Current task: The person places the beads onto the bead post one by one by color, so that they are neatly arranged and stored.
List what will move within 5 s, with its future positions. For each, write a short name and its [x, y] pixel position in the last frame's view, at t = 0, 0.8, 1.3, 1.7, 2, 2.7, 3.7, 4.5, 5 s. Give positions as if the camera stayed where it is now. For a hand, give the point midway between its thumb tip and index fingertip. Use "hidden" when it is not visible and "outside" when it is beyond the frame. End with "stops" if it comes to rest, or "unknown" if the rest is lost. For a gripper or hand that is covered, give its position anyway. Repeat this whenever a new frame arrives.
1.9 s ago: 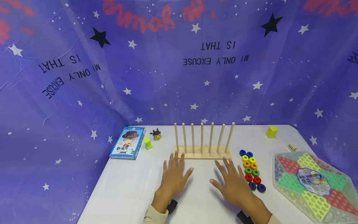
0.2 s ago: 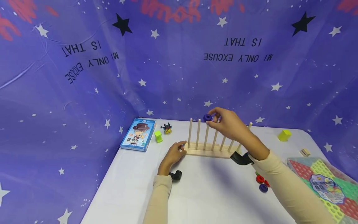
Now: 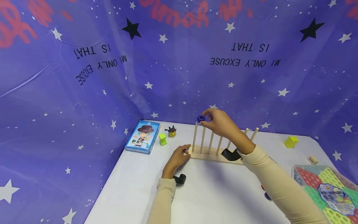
purple bead: [201, 118] [194, 149] stops
purple bead: [267, 196] [267, 196] [267, 196] [267, 194] [264, 190] [201, 122] [194, 146] stops
red bead: [274, 188] [274, 188] [274, 188] [274, 188] [274, 188] hidden hidden [274, 188] [272, 170]
right hand: [200, 120] [235, 125] [277, 191] [269, 194] [263, 188] [201, 123] [249, 133] [275, 187] [272, 169]

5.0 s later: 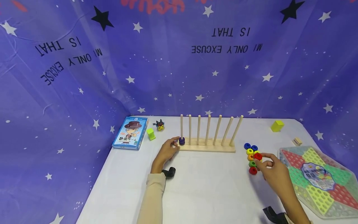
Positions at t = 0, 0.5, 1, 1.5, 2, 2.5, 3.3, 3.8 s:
red bead: [258, 157] [206, 117] [192, 112] [190, 143] stops
red bead: [253, 170] [253, 170] [253, 170] [253, 170] [253, 170] [253, 170] [248, 158] [210, 117]
right hand: [256, 157] [205, 120] [189, 114] [195, 107] [253, 132] [256, 168] [249, 159] [210, 120]

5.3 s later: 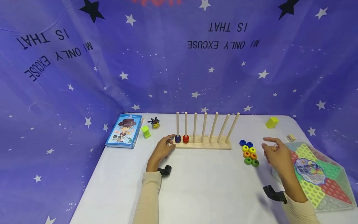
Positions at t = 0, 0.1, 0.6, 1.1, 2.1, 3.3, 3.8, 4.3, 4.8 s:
green bead: [255, 163] [255, 163] [256, 162] [256, 141] [198, 111] [195, 141] stops
green bead: [248, 161] [248, 161] [248, 161] [248, 161] [248, 161] [248, 161] [249, 161] [249, 148] [218, 113]
right hand: [263, 140] [263, 150] [256, 164] [255, 142] [196, 113] [256, 161] [249, 161] [249, 148] [216, 115]

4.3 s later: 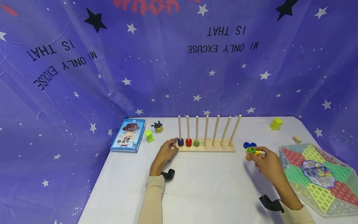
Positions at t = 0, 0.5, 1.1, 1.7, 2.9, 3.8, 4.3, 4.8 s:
green bead: [252, 150] [219, 116] [199, 114] [197, 142] stops
orange bead: hidden hidden hidden hidden [257, 157] [229, 113] [210, 115] [205, 144]
right hand: [251, 150] [216, 118] [196, 117] [210, 111] [257, 158] [228, 114] [208, 117] [215, 113]

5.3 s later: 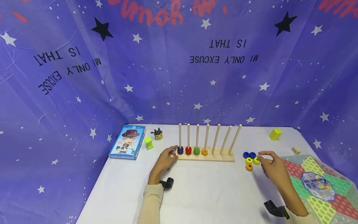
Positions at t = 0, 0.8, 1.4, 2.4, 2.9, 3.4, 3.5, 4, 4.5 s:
orange bead: [249, 167] [251, 166] [254, 133] [207, 130] [205, 149] stops
yellow bead: [257, 161] [257, 161] [257, 161] [257, 161] [257, 161] [257, 161] [257, 160] [261, 156] [248, 122]
right hand: [258, 154] [252, 167] [254, 134] [210, 122] [259, 138] [258, 162] [257, 162] [262, 156] [248, 123]

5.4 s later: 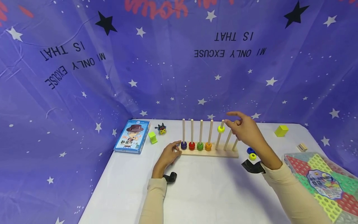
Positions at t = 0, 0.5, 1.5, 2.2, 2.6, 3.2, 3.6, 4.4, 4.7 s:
yellow bead: [221, 129] [217, 148] stops
yellow bead: [252, 156] [252, 156] [252, 157] [256, 121] [229, 117] [221, 130] [217, 146] stops
right hand: [225, 118] [257, 127] [252, 157] [255, 123] [228, 118] [224, 119] [256, 124] [256, 152] [258, 152]

